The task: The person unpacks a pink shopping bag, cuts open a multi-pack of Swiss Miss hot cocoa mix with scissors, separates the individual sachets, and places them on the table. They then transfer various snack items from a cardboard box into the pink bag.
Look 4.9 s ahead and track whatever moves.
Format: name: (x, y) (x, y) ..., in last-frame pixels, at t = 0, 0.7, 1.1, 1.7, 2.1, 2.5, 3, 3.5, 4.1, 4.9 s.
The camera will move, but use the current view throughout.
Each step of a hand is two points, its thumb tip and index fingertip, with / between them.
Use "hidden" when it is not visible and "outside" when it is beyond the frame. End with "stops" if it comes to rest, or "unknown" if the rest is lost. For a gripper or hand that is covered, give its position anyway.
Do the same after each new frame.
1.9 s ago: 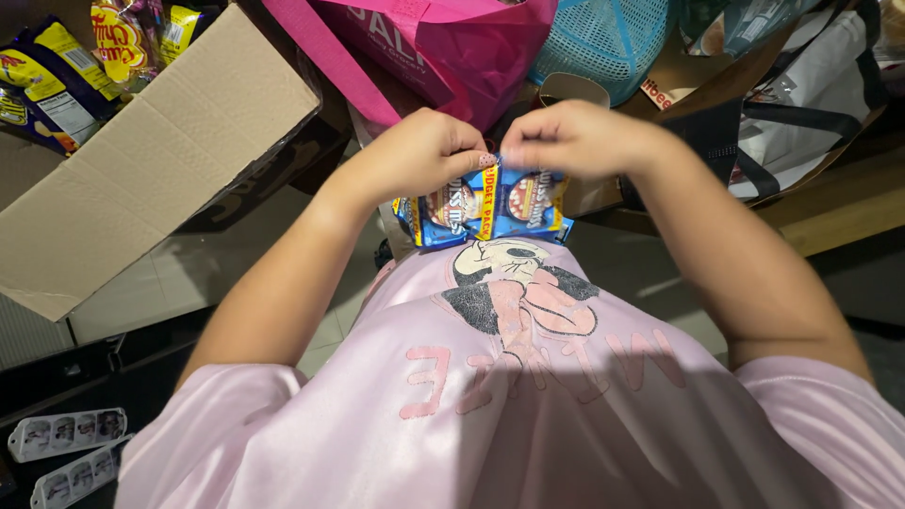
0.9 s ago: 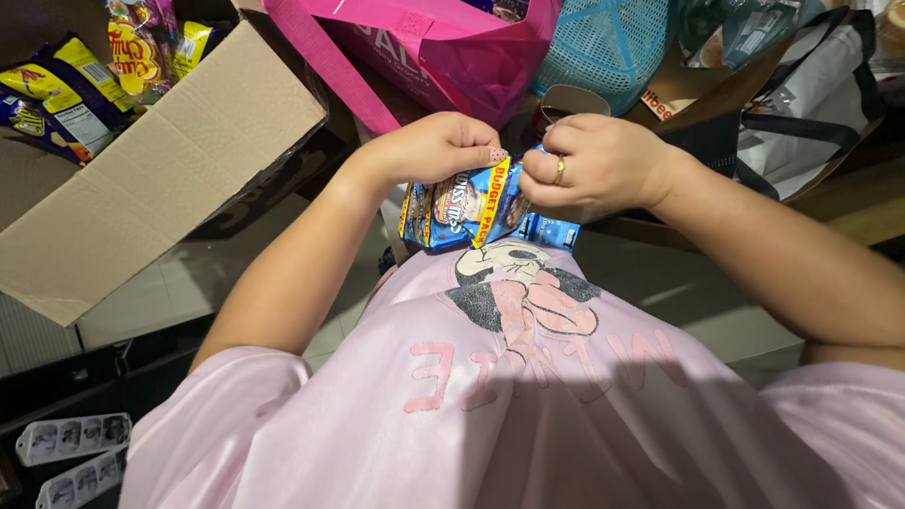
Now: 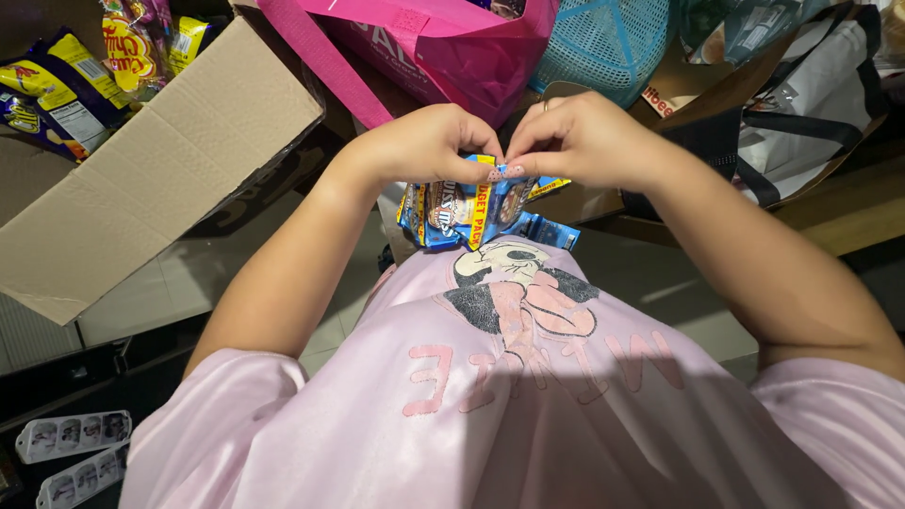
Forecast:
strip of blue Swiss Miss sachets: (450, 211) (453, 204) (453, 187) (444, 180) (456, 189) (461, 191) (464, 192) (459, 209) (447, 212) (449, 219)
blue Swiss Miss sachet: (511, 202) (517, 193) (512, 156) hidden hidden hidden hidden (522, 173) (514, 208) (520, 217)
strip of clear tape: hidden (525, 182) (516, 196) (657, 115) (608, 92) (605, 108) (607, 106) hidden hidden hidden
left hand: (493, 184)/(494, 179) (489, 170)/(493, 170) (471, 134)/(472, 139) (458, 130)/(456, 135) (486, 141)/(483, 144) (499, 143)/(496, 146) (499, 149)/(499, 148) (495, 177)/(494, 164) (477, 187)/(480, 179) (479, 208)/(477, 203)
right hand: (513, 179)/(512, 165) (535, 184)/(534, 184) (553, 227)/(545, 222) (689, 120)/(708, 116) (619, 91)/(619, 81) (599, 123)/(617, 82) (620, 88)/(614, 92) (525, 181)/(502, 141) (495, 191)/(504, 187) (499, 208)/(503, 200)

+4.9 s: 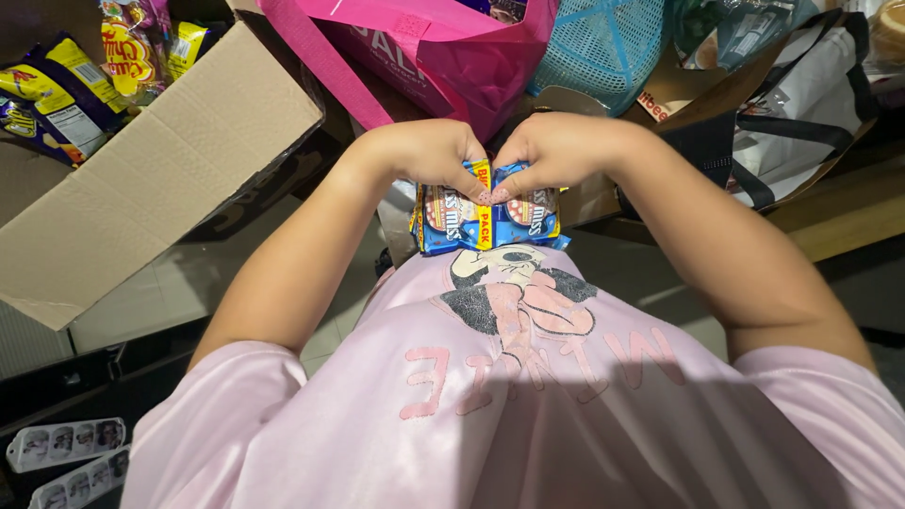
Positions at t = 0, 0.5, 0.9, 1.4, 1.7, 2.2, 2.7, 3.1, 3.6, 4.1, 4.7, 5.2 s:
strip of blue Swiss Miss sachets: (452, 215) (458, 217) (457, 217) (461, 217) (461, 213) (435, 184) (462, 166) (464, 159) (455, 141) (450, 115) (446, 162) (439, 164)
blue Swiss Miss sachet: (526, 211) (530, 213) (535, 214) (547, 216) (554, 217) (575, 194) (539, 170) (539, 170) (539, 170) (539, 170) hidden hidden
blue Swiss Miss sachet: hidden hidden hidden hidden hidden hidden hidden (526, 93) (539, 126) (527, 93) (528, 156) (516, 154)
left hand: (483, 204)/(481, 198) (489, 207)/(483, 197) (483, 214)/(482, 203) (485, 230)/(484, 211) (482, 222)/(485, 196) (460, 186)/(457, 164) (490, 116)/(468, 88) (453, 125)/(474, 90) (510, 50)/(510, 61) (489, 22)/(496, 26) (482, 134)/(487, 123) (472, 130)/(470, 127)
right hand: (503, 203)/(506, 195) (509, 211)/(508, 199) (511, 215)/(507, 202) (522, 240)/(518, 219) (519, 229)/(518, 215) (549, 186)/(553, 182) (483, 159)/(482, 135) (534, 92)/(511, 39) (533, 72)/(521, 81) (503, 33)/(501, 46) (500, 141)/(505, 138) (489, 142)/(498, 135)

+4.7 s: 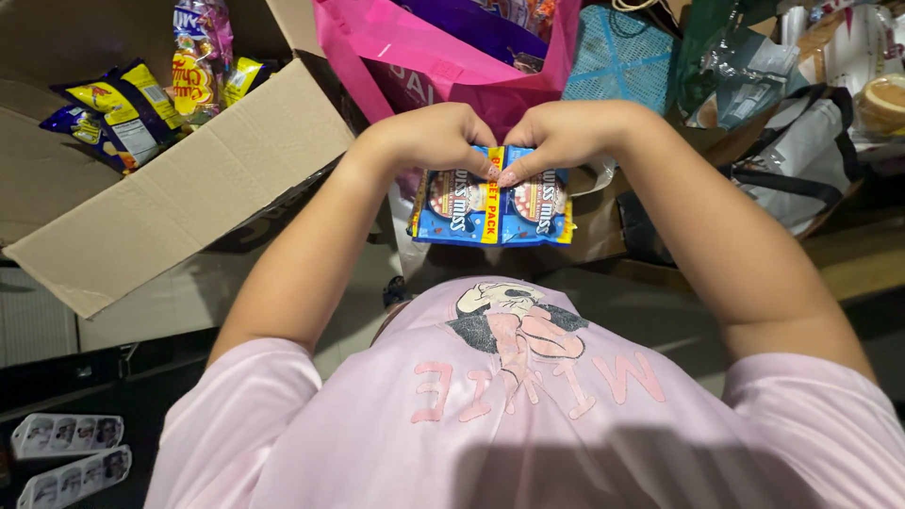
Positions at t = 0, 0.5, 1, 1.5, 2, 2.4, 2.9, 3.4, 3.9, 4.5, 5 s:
strip of blue Swiss Miss sachets: (458, 201) (452, 201) (456, 206) (463, 223) (462, 224) (458, 227) (456, 214) (456, 209) (463, 207) (478, 226) (473, 230)
blue Swiss Miss sachet: (536, 201) (520, 201) (529, 207) (545, 218) (543, 223) (538, 229) (566, 209) (567, 205) (544, 181) stops
left hand: (493, 177)/(498, 168) (484, 174)/(482, 171) (485, 178)/(486, 173) (490, 217)/(487, 207) (489, 218)/(490, 207) (489, 231)/(486, 218) (487, 200)/(483, 188) (484, 188)/(475, 181) (500, 181)/(484, 174) (489, 194)/(506, 181) (504, 187)/(505, 188)
right hand: (509, 184)/(513, 182) (499, 185)/(507, 179) (502, 185)/(505, 172) (518, 214)/(528, 206) (518, 219)/(524, 208) (510, 233)/(518, 221) (547, 200)/(549, 192) (553, 193)/(553, 192) (551, 148)/(569, 130) (562, 177)/(565, 123) (522, 200)/(516, 195)

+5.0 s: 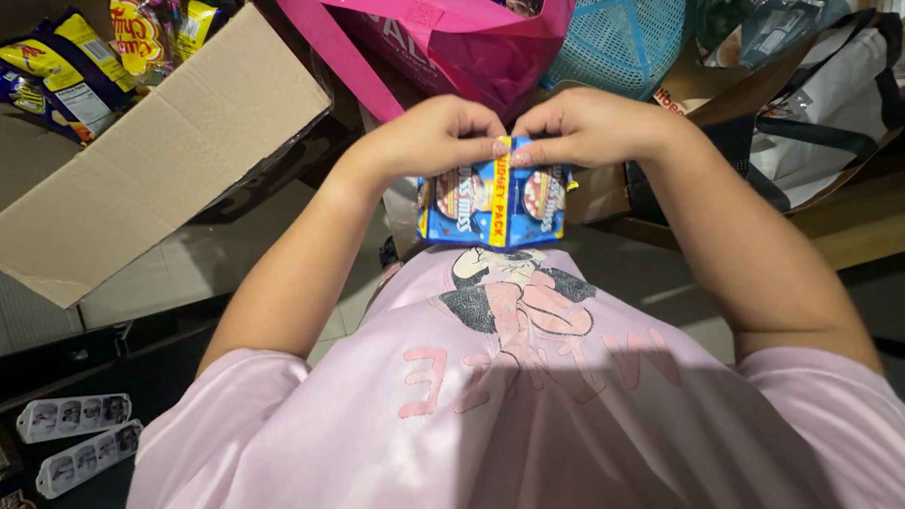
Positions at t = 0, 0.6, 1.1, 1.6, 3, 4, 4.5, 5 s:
strip of blue Swiss Miss sachets: (467, 199) (463, 163) (459, 186) (451, 150) (479, 166) (479, 175) (480, 173) (479, 163)
strip of clear tape: hidden (504, 178) (468, 160) (463, 151) (601, 145) (555, 95) (561, 88) hidden
left hand: (499, 151)/(501, 152) (482, 100)/(485, 111) (481, 204)/(454, 198) (479, 180)/(472, 162) (443, 151)/(451, 144) (455, 154)/(460, 157) (457, 153)/(463, 157) (445, 145)/(454, 153)
right hand: (520, 165)/(513, 159) (520, 203)/(513, 183) (475, 156)/(489, 156) (464, 158)/(481, 167) (631, 118)/(636, 130) (560, 89)/(564, 95) (555, 91)/(570, 82) (576, 93)/(594, 96)

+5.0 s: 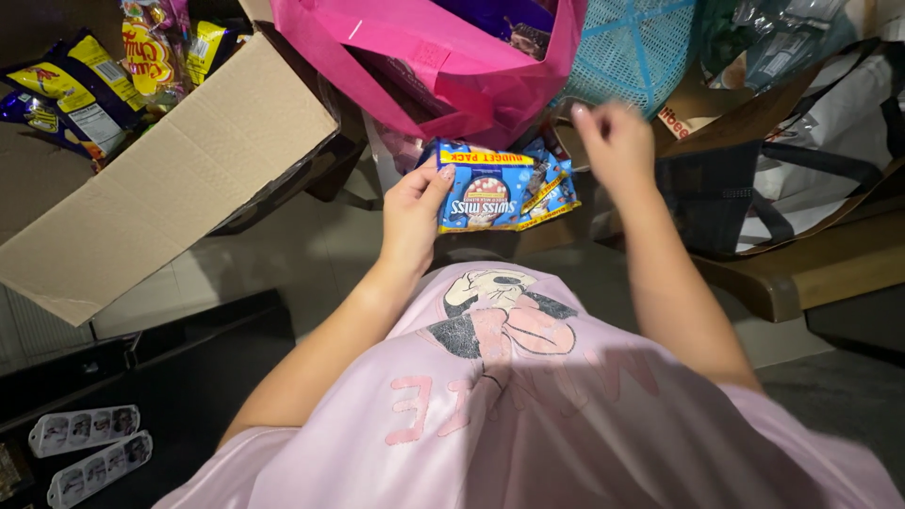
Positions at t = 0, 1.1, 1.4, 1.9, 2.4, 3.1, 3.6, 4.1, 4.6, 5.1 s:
strip of blue Swiss Miss sachets: (481, 189) (464, 222) (466, 225) (458, 238) (463, 247) (459, 246) (462, 244) (443, 210) (476, 206) (472, 234)
blue Swiss Miss sachet: hidden (535, 219) (534, 223) (532, 236) (535, 241) (539, 249) (551, 251) (542, 174) hidden hidden
blue Swiss Miss sachet: hidden hidden hidden hidden hidden hidden hidden hidden (531, 146) (527, 229)
left hand: (447, 172)/(457, 179) (497, 166)/(504, 168) (496, 168)/(495, 173) (489, 213)/(485, 209) (489, 226)/(488, 222) (481, 240)/(481, 224) (476, 254)/(466, 230) (454, 213)/(451, 193) (472, 180)/(488, 157) (497, 192)/(500, 193)
right hand: (578, 118)/(595, 121) (511, 176)/(523, 183) (514, 177)/(516, 179) (505, 224)/(514, 217) (511, 227)/(513, 217) (515, 245)/(518, 238) (529, 260)/(535, 249) (540, 152)/(552, 122) (543, 156)/(529, 132) (512, 199)/(505, 191)

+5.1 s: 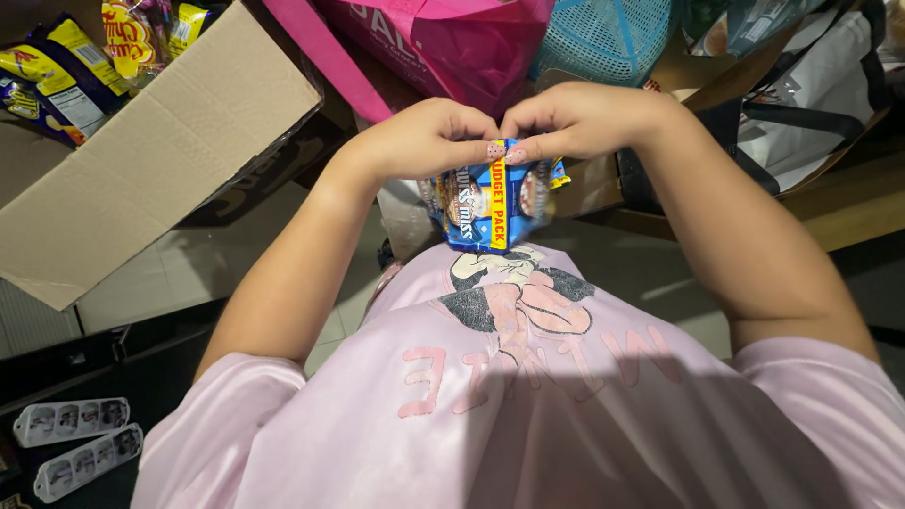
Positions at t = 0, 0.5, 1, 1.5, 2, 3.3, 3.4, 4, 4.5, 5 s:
strip of blue Swiss Miss sachets: (474, 202) (465, 198) (464, 206) (475, 206) (473, 215) (489, 156) (505, 161) (477, 212) (479, 211) (480, 225)
blue Swiss Miss sachet: (529, 195) (524, 196) (533, 207) (538, 201) (553, 221) (544, 177) hidden hidden hidden hidden
left hand: (498, 157)/(500, 160) (488, 147)/(493, 152) (490, 179)/(486, 169) (497, 186)/(491, 172) (480, 230)/(480, 175) (509, 162)/(480, 99) (504, 169)/(491, 92) (500, 187)/(495, 175) (493, 161)/(498, 161) (488, 217)/(492, 203)
right hand: (514, 165)/(506, 159) (506, 153)/(504, 148) (509, 196)/(519, 190) (522, 190)/(520, 184) (525, 232)/(523, 216) (529, 110)/(520, 95) (510, 143)/(499, 133) (509, 183)/(512, 167) (510, 173)/(510, 172) (522, 217)/(521, 201)

